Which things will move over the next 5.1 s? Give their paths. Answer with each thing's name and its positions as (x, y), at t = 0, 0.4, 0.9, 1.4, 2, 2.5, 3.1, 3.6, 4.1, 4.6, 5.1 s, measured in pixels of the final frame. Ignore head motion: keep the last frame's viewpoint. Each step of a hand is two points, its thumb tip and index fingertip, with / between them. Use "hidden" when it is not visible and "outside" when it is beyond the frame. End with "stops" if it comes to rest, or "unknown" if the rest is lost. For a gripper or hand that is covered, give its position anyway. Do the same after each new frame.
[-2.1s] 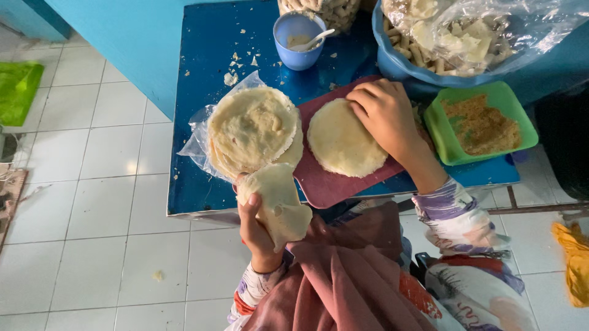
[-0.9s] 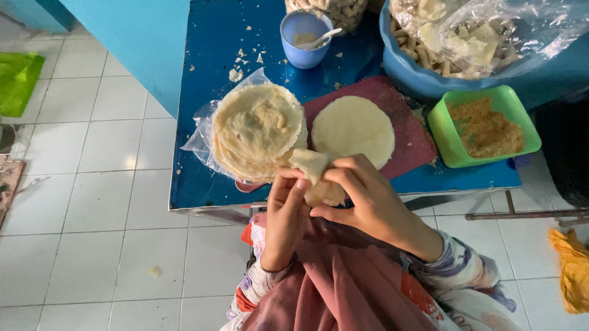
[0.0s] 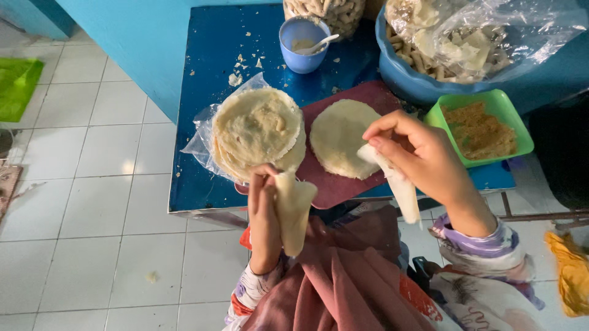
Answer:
thin round pastry wrapper: (294, 210) (342, 239) (323, 231) hidden hidden hidden (372, 224) (368, 219) (363, 215) (332, 208) (287, 219)
thin round pastry wrapper: (394, 179) (382, 193) (399, 190) (387, 127) (374, 168) (368, 163) stops
thin round pastry wrapper: hidden hidden hidden hidden hidden hidden hidden hidden hidden (401, 198) (427, 179)
left hand: (274, 178)/(281, 170) (362, 225)/(357, 197) (340, 201)/(337, 188) (358, 143)/(357, 139) (346, 200)/(351, 190) (348, 206)/(351, 195) (349, 225)/(358, 217) (352, 222)/(357, 217) (344, 218)/(349, 214) (282, 199)/(295, 187) (254, 207)/(265, 193)
right hand: (375, 144)/(370, 138) (381, 174)/(366, 156) (414, 166)/(402, 160) (418, 131)/(417, 121) (407, 186)/(407, 181) (409, 178)/(406, 169) (391, 196)/(389, 185) (368, 238)/(378, 215) (385, 203)/(368, 187) (431, 166)/(427, 166) (427, 137)/(427, 144)

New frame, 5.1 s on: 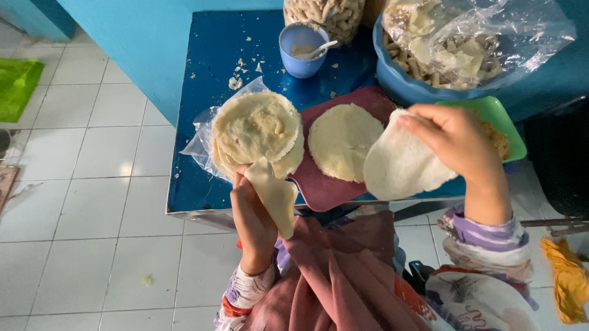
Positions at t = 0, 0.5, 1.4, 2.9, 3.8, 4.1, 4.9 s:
thin round pastry wrapper: (274, 195) (283, 192) (301, 198) (366, 166) (361, 139) (362, 140) (361, 116)
thin round pastry wrapper: (405, 160) (346, 138) (347, 143) (339, 128) hidden hidden hidden
left hand: (244, 182)/(255, 170) (256, 180)/(267, 170) (275, 182)/(284, 175) (316, 158)/(314, 152) (329, 139)/(334, 129) (334, 146)/(336, 129) (312, 154)/(309, 127)
right hand: (404, 120)/(404, 127) (334, 145)/(336, 138) (340, 148)/(335, 137) (373, 126)/(365, 125) (372, 113)/(370, 100) (377, 117)/(375, 101) (356, 143)/(349, 112)

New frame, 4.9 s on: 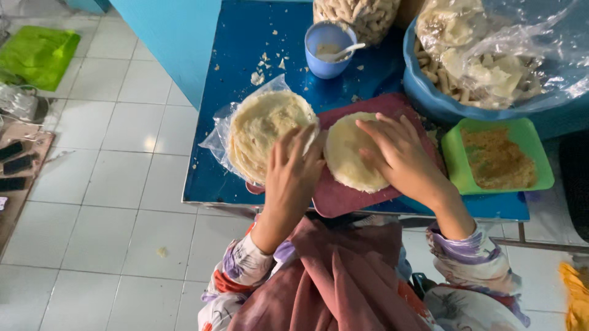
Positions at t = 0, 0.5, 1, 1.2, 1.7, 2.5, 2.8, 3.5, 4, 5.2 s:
round pastry wrapper with brown spot: hidden hidden hidden hidden hidden hidden hidden (352, 180) (344, 172) (403, 137)
small stack of round pastry wrappers: (270, 131) (271, 115) (290, 120) (304, 152) (327, 154) (339, 159) (332, 172) (334, 182) (334, 186) (289, 182)
left hand: (319, 163)/(319, 136) (283, 117)/(277, 115) (267, 99)/(265, 87) (288, 116)/(286, 104) (329, 169)/(328, 144) (347, 174)/(346, 156) (335, 185)/(333, 164) (335, 188)/(329, 168) (337, 192)/(321, 158) (273, 182)/(267, 156)
right hand: (365, 155)/(361, 123) (357, 144)/(348, 121) (344, 153)/(357, 93) (333, 153)/(327, 134) (349, 180)/(341, 148) (388, 165)/(385, 163) (371, 181)/(369, 175) (370, 180)/(368, 176) (361, 189)/(362, 177) (428, 119)/(429, 120)

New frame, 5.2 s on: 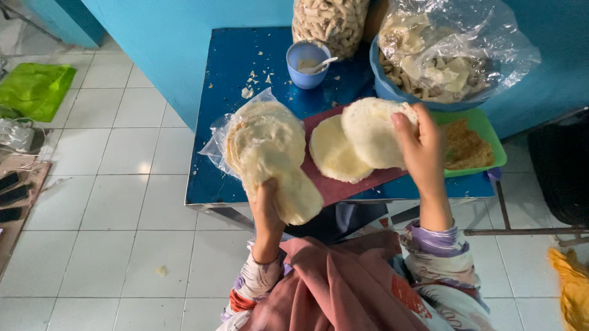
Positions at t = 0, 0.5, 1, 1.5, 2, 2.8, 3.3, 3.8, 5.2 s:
round pastry wrapper with brown spot: (377, 132) (379, 96) (343, 142) stops
small stack of round pastry wrappers: (283, 184) (269, 171) (268, 172) (273, 172) (268, 140) (262, 140) stops
left hand: (270, 183)/(262, 160) (257, 175)/(247, 157) (256, 173)/(248, 156) (265, 172)/(260, 156) (262, 148)/(232, 122) (316, 151)/(326, 138) (326, 152)/(326, 137) (325, 153)/(327, 135) (326, 154)/(323, 124)
right hand: (395, 116)/(397, 117) (384, 107)/(385, 101) (345, 167)/(344, 159) (344, 174)/(347, 165) (328, 150)/(330, 139) (331, 149)/(334, 139) (335, 154)/(339, 144) (336, 145)/(334, 133) (333, 146)/(334, 133)

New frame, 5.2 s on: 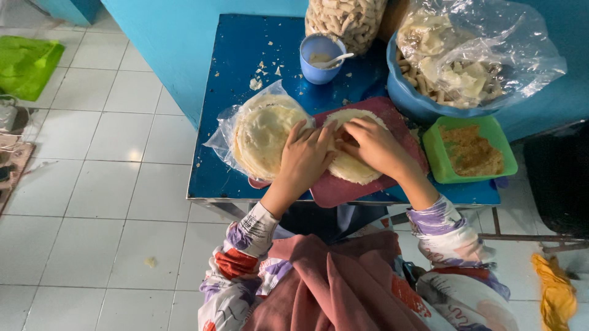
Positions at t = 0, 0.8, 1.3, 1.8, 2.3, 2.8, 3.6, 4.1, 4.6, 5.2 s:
round pastry wrapper with brown spot: (355, 145) (356, 146) (354, 146) (369, 141) stops
small stack of round pastry wrappers: (269, 135) (269, 135) (269, 135) (269, 135) (269, 135) (269, 135) (269, 135) (279, 120) (302, 97) (316, 146)
left hand: (335, 154)/(334, 122) (335, 153)/(334, 138) (335, 153)/(334, 140) (333, 153)/(329, 137) (353, 132)/(358, 117) (367, 136)/(363, 122) (301, 204)/(303, 197) (277, 184)/(286, 177) (287, 184)/(296, 175) (286, 149)/(315, 132)
right hand: (343, 145)/(344, 133) (344, 146)/(347, 135) (351, 144)/(349, 138) (413, 115)/(419, 109) (355, 152)/(357, 133) (310, 205)/(314, 184) (284, 180)/(274, 147) (302, 116)/(305, 117) (337, 93)/(325, 84) (340, 170)/(330, 152)

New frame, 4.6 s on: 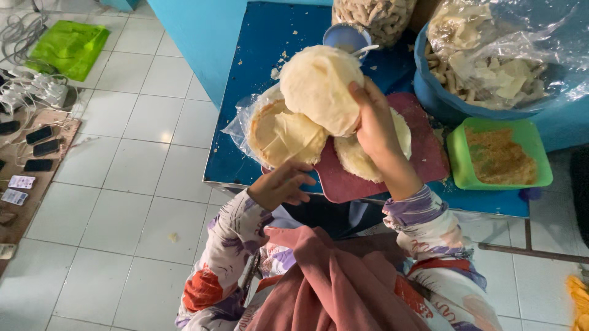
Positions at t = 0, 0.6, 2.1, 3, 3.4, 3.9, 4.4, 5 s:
small stack of round pastry wrappers: (322, 89) (332, 141) (346, 161) (351, 169) (358, 182) (358, 186) (356, 186) (365, 177)
left hand: (300, 176)/(310, 169) (300, 142)/(331, 127) (345, 201)/(338, 158) (350, 191)/(347, 161) (350, 192)/(346, 163) (342, 182)/(339, 156) (346, 183)/(346, 166) (341, 183)/(342, 162)
right hand: (357, 87)/(345, 77) (351, 167)/(342, 148) (365, 193)/(365, 190) (361, 193)/(369, 182) (397, 177)/(404, 168) (389, 166)/(390, 160) (357, 178)/(375, 162) (406, 139)/(421, 143)

